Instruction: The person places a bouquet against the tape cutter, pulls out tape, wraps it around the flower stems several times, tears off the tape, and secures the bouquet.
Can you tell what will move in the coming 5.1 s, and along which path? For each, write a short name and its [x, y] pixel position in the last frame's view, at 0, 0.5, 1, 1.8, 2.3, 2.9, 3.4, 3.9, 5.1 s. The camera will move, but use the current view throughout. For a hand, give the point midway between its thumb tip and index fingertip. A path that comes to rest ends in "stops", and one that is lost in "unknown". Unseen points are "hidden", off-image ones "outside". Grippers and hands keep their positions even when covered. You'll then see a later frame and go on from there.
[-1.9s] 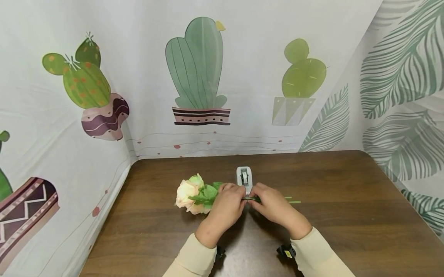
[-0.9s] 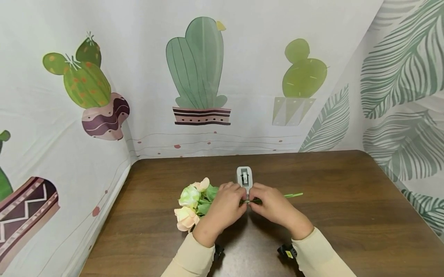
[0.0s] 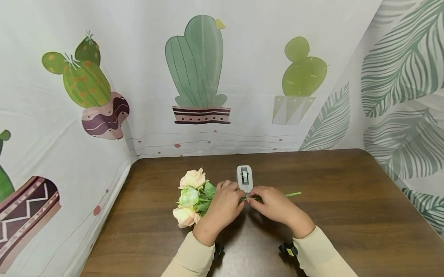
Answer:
left hand: [240, 199] [241, 201] [240, 202] [241, 204] [242, 206] [241, 209] stops

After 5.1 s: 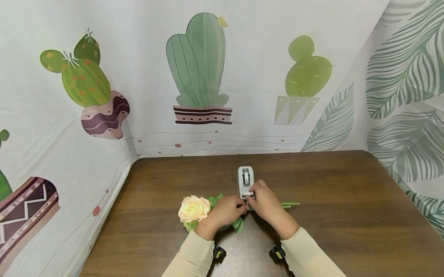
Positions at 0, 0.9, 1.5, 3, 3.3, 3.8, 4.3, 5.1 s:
bouquet of peach and green roses: [211, 206] [211, 205] [211, 205] [207, 206] [203, 207] [196, 202] [193, 197] [211, 159]
left hand: [239, 209] [240, 209] [240, 209] [239, 213] [237, 212] [231, 206] [229, 200] [231, 178]
right hand: [244, 194] [244, 194] [244, 194] [246, 187] [248, 196] [241, 205] [241, 204] [246, 186]

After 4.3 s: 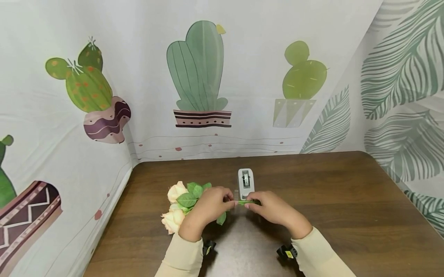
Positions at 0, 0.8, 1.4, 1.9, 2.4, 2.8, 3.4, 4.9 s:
bouquet of peach and green roses: [194, 199] [212, 161] [215, 150] [212, 149] [209, 151] [207, 153] [206, 152] [214, 155]
left hand: [230, 202] [231, 180] [236, 177] [232, 173] [233, 175] stops
right hand: [241, 206] [246, 188] [244, 186] [238, 190] [237, 191] [236, 190] [239, 192] [239, 187]

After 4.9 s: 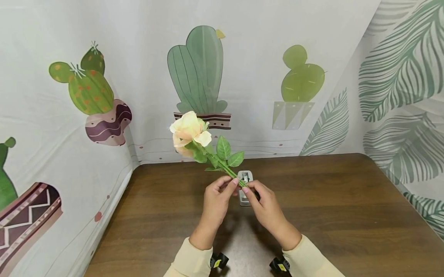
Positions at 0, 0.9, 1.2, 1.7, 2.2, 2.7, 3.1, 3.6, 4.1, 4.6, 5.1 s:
right hand: [239, 189] [238, 189] [238, 189] [238, 188] [237, 188] [237, 188] [236, 187] [237, 188] [235, 191] [233, 196] [236, 187]

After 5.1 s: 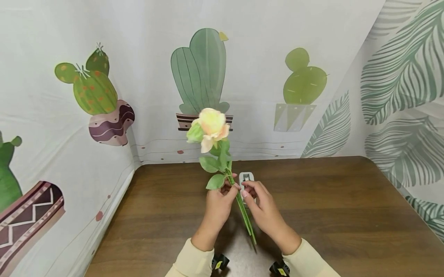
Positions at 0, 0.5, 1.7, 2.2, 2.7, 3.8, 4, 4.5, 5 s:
bouquet of peach and green roses: [223, 161] [242, 166] [270, 166] [274, 168] [275, 173] [269, 184] [269, 186] stops
left hand: [232, 180] [243, 190] [255, 200] [257, 208] [259, 214] [257, 227] [257, 228] stops
right hand: [237, 188] [241, 184] [260, 173] [265, 172] [266, 174] [263, 183] [262, 184] [262, 188] [264, 192]

